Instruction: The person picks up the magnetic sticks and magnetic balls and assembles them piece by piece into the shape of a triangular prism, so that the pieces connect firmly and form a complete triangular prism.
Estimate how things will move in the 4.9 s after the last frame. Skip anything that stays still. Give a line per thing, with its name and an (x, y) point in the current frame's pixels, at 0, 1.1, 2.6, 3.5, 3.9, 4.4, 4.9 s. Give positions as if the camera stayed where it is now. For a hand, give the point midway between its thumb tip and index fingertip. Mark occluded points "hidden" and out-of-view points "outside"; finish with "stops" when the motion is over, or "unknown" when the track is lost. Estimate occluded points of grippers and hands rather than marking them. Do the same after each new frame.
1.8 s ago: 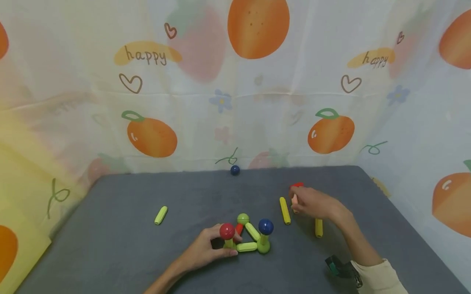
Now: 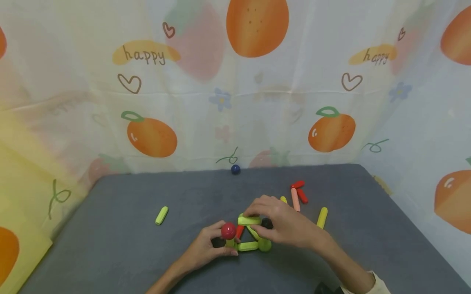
short lime green stick: (249, 220) (249, 228) (249, 228) (249, 228) (249, 225) (250, 226) (239, 219)
long yellow stick: (283, 199) (283, 199) (262, 259) (247, 239) (249, 239) (248, 238) (239, 233)
right hand: (244, 223) (271, 193) (265, 267) (252, 246) (260, 242) (255, 243) (245, 251)

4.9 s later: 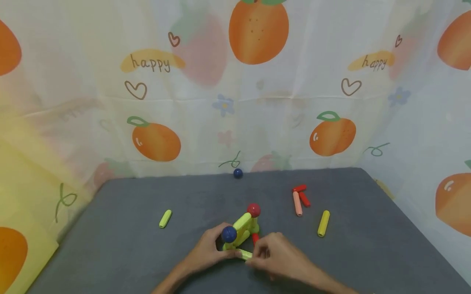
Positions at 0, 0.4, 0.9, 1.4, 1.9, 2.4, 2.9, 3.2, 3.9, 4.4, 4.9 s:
short lime green stick: (242, 221) (244, 210) stops
long yellow stick: (242, 235) (245, 218) stops
short red stick: (305, 199) (305, 199) (305, 199) (305, 198) (309, 201) (279, 232) (254, 247) (254, 248) (250, 250) stops
dark blue magnetic ball: (238, 173) (238, 173) (238, 173) (238, 173) (238, 173) (238, 173) (238, 173) (238, 173) (238, 173) (251, 183) (279, 180)
left hand: (236, 240) (234, 224) stops
right hand: (248, 253) (251, 227) (270, 213) (299, 201) (304, 206) (275, 235) (249, 250) (250, 251) (257, 181) (248, 186) (268, 185)

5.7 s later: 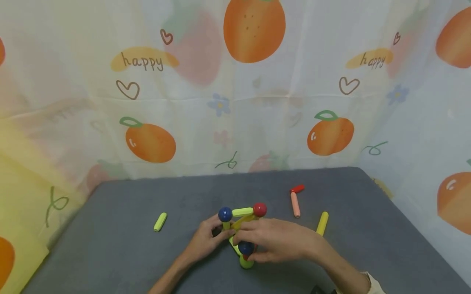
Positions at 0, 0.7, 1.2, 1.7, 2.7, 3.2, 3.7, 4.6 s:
short red stick: (297, 189) (297, 189) (297, 189) (297, 189) (308, 196) (307, 193) (264, 215) (254, 223)
right hand: (237, 252) (236, 246) (263, 216) (292, 183) (304, 200) (300, 197) (260, 215) (256, 222)

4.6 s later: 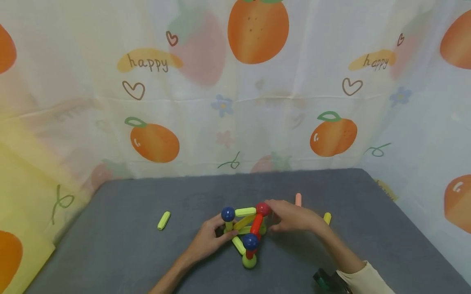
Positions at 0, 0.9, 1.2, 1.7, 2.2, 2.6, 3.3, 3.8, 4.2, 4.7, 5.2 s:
magnetic stick-and-ball frame: (247, 232) (245, 231) (245, 231) (248, 231) (248, 231) (244, 226) (244, 214) (244, 212) stops
short lime green stick: (246, 212) (246, 212) (246, 212) (246, 212) (246, 212) (237, 209) (233, 202) (234, 201) (234, 201) (234, 201) (238, 191)
short red stick: (249, 254) (249, 254) (249, 254) (249, 254) (249, 254) (259, 238) (260, 219) hidden hidden hidden (257, 219)
dark blue magnetic ball: (250, 242) (250, 242) (250, 242) (250, 242) (250, 242) (261, 226) (262, 208) stops
short red stick: (257, 224) (257, 224) (257, 224) (257, 224) (257, 224) (254, 211) (249, 198) (249, 197) (249, 197) (249, 197) (253, 194)
short lime green stick: (163, 220) (164, 218) (179, 213) (237, 230) (239, 229) (242, 224) (246, 212) (246, 211) (246, 211) (246, 211) (242, 204)
long pink stick: (298, 200) (298, 200) (298, 200) (298, 200) (298, 200) (298, 200) (296, 206) (250, 233) (242, 224) (245, 223) (242, 216)
left hand: (234, 228) (163, 218) (179, 218) (232, 226) (236, 224) (231, 233) (233, 230) (233, 225) (234, 224) (233, 225) (225, 223)
right hand: (259, 221) (257, 230) (257, 231) (256, 231) (255, 231) (267, 205) (295, 214) (255, 239) (240, 228) (248, 231) (259, 233)

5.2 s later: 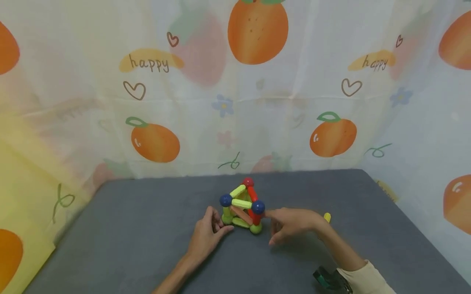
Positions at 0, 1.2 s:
short lime green stick: (238, 191) (256, 195)
short red stick: (257, 219) (237, 222)
dark blue magnetic ball: (258, 207) (236, 211)
short red stick: (252, 194) (253, 207)

